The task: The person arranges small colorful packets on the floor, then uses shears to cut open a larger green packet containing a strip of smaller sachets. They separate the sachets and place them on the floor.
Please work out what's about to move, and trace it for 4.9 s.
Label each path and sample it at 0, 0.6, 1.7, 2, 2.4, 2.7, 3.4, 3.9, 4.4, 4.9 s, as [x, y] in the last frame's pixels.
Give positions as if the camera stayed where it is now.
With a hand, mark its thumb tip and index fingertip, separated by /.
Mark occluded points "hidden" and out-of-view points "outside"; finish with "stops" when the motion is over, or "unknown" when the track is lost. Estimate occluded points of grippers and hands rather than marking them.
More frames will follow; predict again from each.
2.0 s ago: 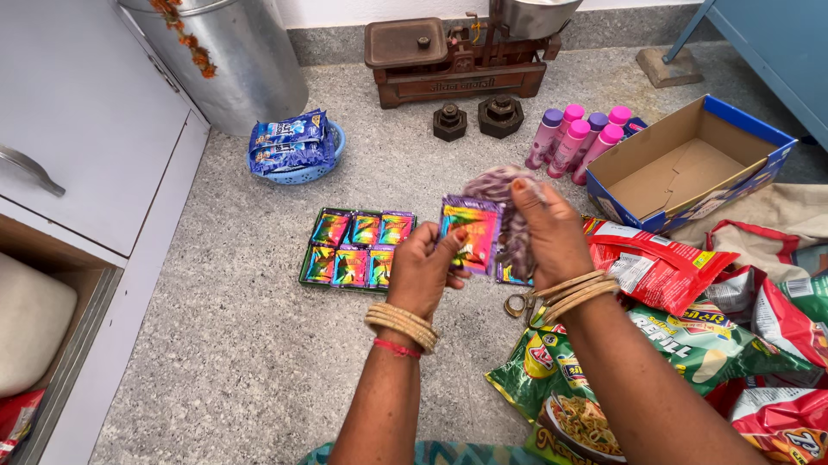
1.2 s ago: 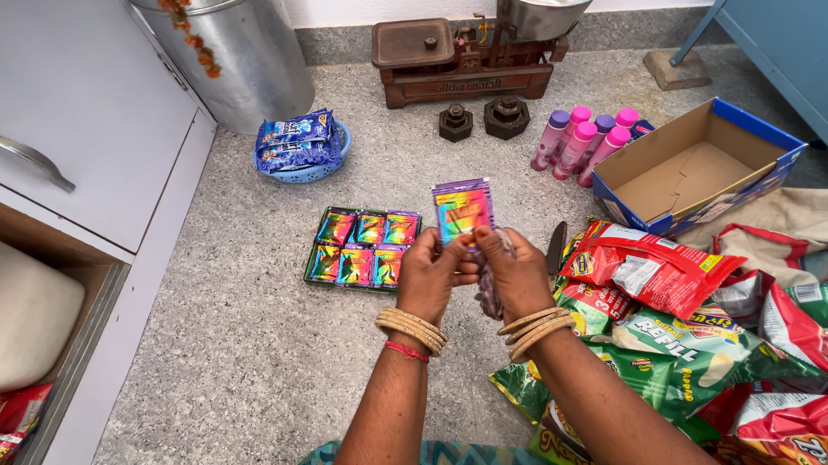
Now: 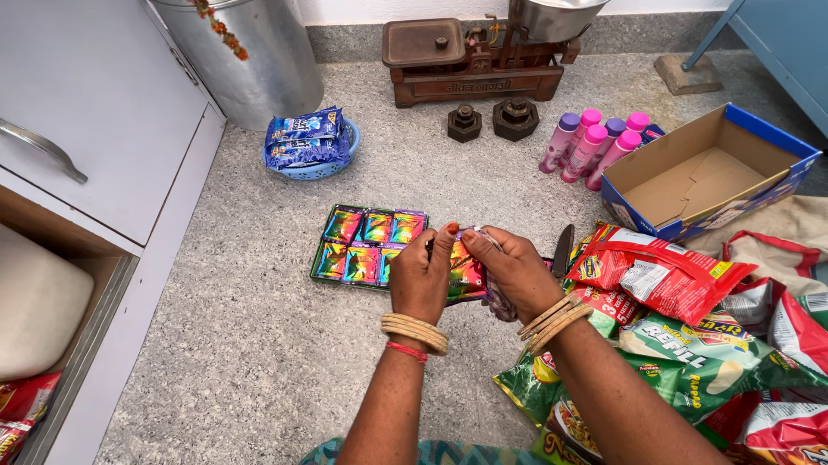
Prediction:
stack of rainbow sachets: [461, 262] [462, 259] [349, 278] [335, 265] [354, 249] [357, 249] [363, 256] [365, 248] hidden hidden
purple checked cloth: [495, 287] [494, 284] [383, 307] [366, 299] [372, 292] [378, 291] [394, 297] [402, 305] [414, 310] [422, 316]
left hand: [453, 228]/[441, 258] [457, 233]/[446, 244] [350, 285]/[336, 284] [339, 274]/[333, 263] [359, 266]/[358, 248] [362, 277]/[362, 259] [371, 283]/[364, 251] [387, 274]/[381, 255] [404, 274]/[403, 250] [405, 298]/[409, 256]
right hand: [473, 236]/[458, 247] [480, 233]/[469, 234] [374, 303]/[388, 264] [356, 302]/[366, 265] [363, 286]/[378, 257] [365, 289]/[381, 264] [398, 282]/[420, 265] [397, 288]/[414, 275] [412, 293]/[405, 293] [420, 303]/[424, 290]

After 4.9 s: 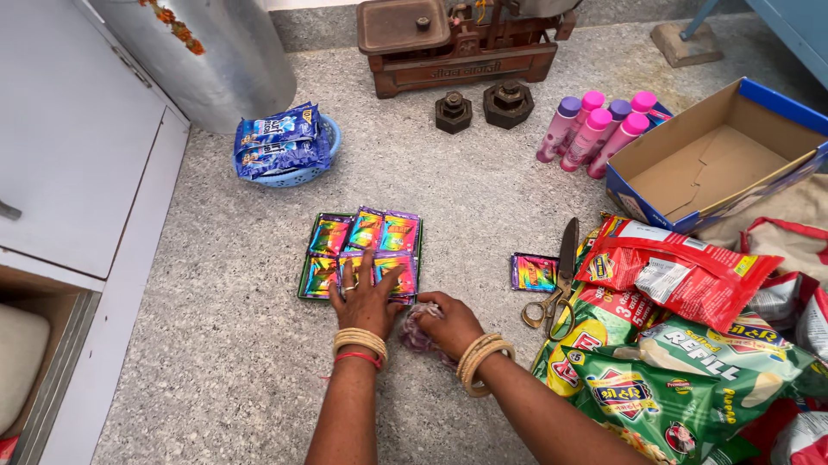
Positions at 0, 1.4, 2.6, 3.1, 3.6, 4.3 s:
stack of rainbow sachets: [534, 273] hidden [468, 300] [468, 305] [493, 281] [456, 313]
purple checked cloth: [419, 329] [457, 324] [487, 357] [485, 352] [497, 332] [494, 345]
left hand: [400, 311]/[401, 266] [429, 269]/[465, 273] [462, 266]/[450, 288] [437, 272]/[442, 290] [472, 285]/[467, 302] [443, 277]/[433, 285]
right hand: [417, 317]/[420, 301] [466, 322]/[445, 294] [483, 285]/[463, 275] [467, 285]/[459, 282] [510, 260]/[494, 263] [469, 288]/[461, 277]

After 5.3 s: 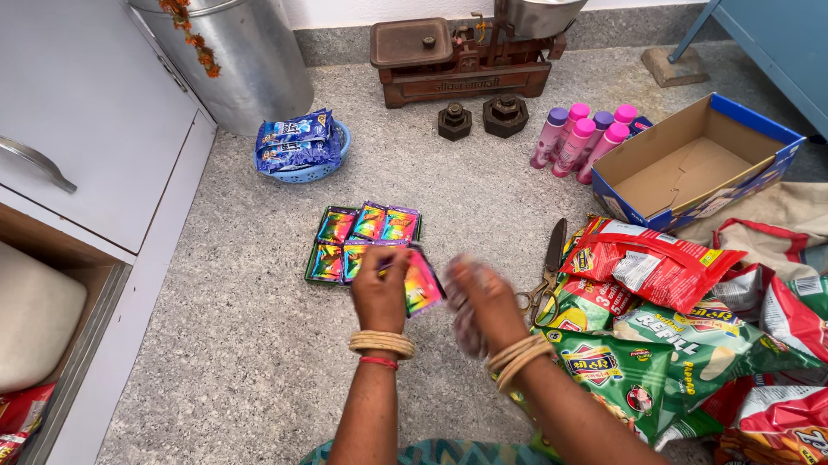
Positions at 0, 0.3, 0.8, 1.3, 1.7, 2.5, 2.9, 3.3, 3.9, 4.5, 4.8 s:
stack of rainbow sachets: [419, 282] [450, 298] [464, 266] hidden hidden [434, 256] [436, 248] [435, 243] [438, 245] [407, 275] [403, 272]
purple checked cloth: [467, 316] [459, 339] [474, 320] [428, 254] [444, 231] [461, 312] [467, 311] [450, 334] [461, 324] [462, 343] [450, 341]
left hand: [407, 251]/[401, 254] [447, 255]/[433, 260] [453, 254]/[448, 259] [438, 252]/[445, 237] [442, 244]/[459, 227] [429, 238]/[423, 248] [428, 252]/[432, 262] [423, 257]/[419, 263] [433, 269]/[431, 275] [384, 262]/[386, 274] [383, 264]/[388, 269]
right hand: [461, 265]/[450, 270] [453, 269]/[439, 269] [478, 249]/[461, 256] [446, 259]/[434, 230] [454, 247]/[448, 214] [448, 250]/[441, 245] [460, 245]/[454, 249] [443, 270]/[439, 271] [458, 265]/[451, 271] [424, 297]/[420, 305] [424, 289]/[422, 301]

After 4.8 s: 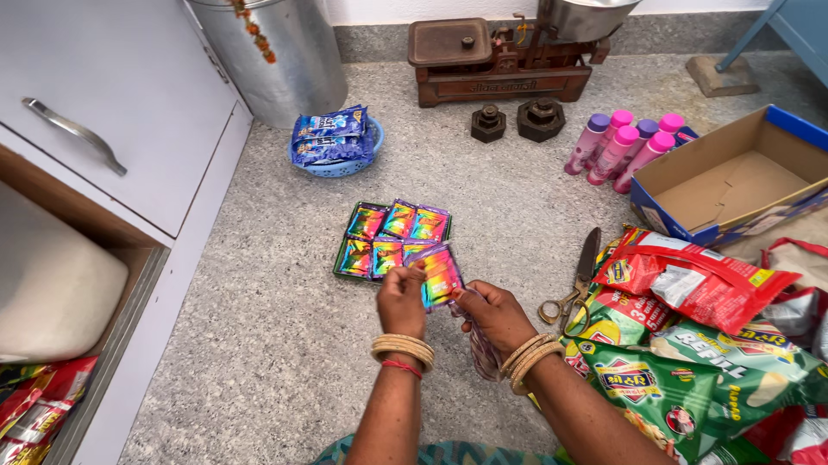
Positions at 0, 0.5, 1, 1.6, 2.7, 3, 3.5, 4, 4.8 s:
stack of rainbow sachets: [436, 275] [407, 287] [367, 275] [373, 252] [353, 245] [357, 248] [354, 251] [353, 251] [363, 245]
purple checked cloth: [481, 347] [453, 366] [467, 283] hidden hidden hidden hidden hidden hidden
left hand: [417, 265]/[421, 271] [394, 287]/[402, 294] [350, 274]/[352, 272] [358, 248]/[353, 250] [439, 255]/[403, 214] [431, 259]/[401, 221] [429, 258]/[397, 225] [426, 260]/[391, 225] [382, 241]/[343, 223]
right hand: [457, 293]/[454, 305] [424, 309]/[424, 320] [442, 243]/[450, 251] [425, 199]/[415, 190] [410, 206]/[401, 194] [403, 208]/[394, 195] [402, 215]/[369, 203] [402, 218]/[371, 205] [453, 213]/[455, 190]

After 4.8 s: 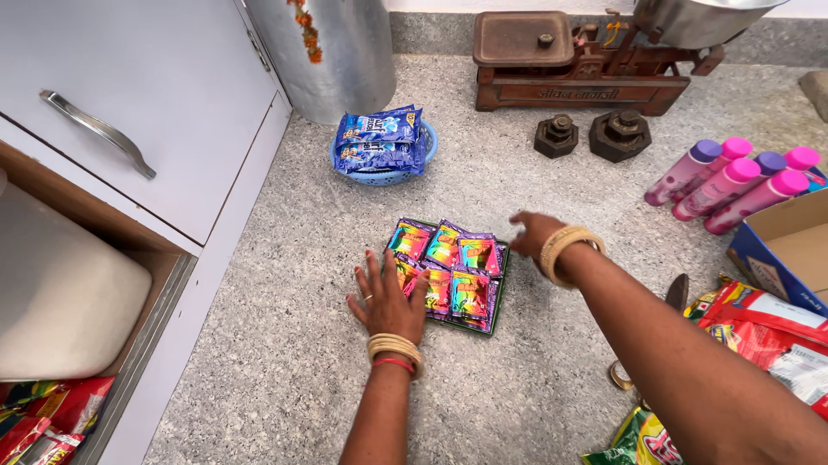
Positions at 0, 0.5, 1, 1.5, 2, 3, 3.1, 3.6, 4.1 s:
purple checked cloth: hidden [532, 307] [487, 295] [452, 279] [446, 274] [439, 271] [439, 272] [444, 281] [446, 282]
green tray of rainbow sachets: [442, 271] [441, 276] [402, 257] [375, 231] [375, 227] [371, 221] stops
left hand: [428, 275]/[385, 249] [401, 276]/[369, 258] [352, 263]/[330, 256] [325, 238]/[309, 235] [330, 230]/[310, 226] [326, 222]/[307, 221] [326, 222]/[307, 221] [321, 223]/[304, 226] [320, 237]/[307, 239]
right hand: [509, 247]/[511, 219] [495, 273]/[506, 244] [457, 256]/[471, 231] [429, 236]/[438, 222] [427, 233]/[436, 219] [420, 230]/[429, 214] [418, 229]/[429, 214] [425, 238]/[433, 224] [423, 246]/[428, 230]

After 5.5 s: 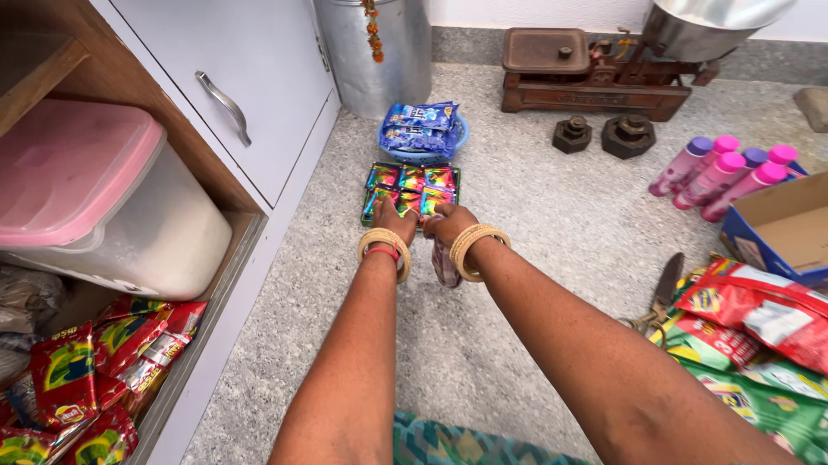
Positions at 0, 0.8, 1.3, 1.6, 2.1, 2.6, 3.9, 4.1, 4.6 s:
purple checked cloth: [445, 261] [515, 274] [628, 316] [676, 337] [699, 387] [711, 404] [661, 346] [659, 369] [671, 323]
long green and red packet: [692, 349] [692, 349] [692, 349] [692, 349] [669, 373] [702, 371] [620, 314] [598, 281] [574, 254]
left hand: [416, 210]/[384, 193] [486, 209]/[458, 191] [606, 242]/[584, 226] [676, 270]/[654, 255] [664, 349]/[650, 344] [701, 397]/[665, 342] [622, 268]/[615, 262] [583, 229]/[571, 224] [490, 209]/[470, 205]
right hand: [427, 226]/[437, 210] [501, 230]/[505, 212] [624, 262]/[623, 247] [680, 281]/[671, 270] [686, 347]/[689, 337] [709, 369]/[740, 349] [652, 304]/[651, 304] [630, 329]/[624, 320] [659, 276]/[658, 268]

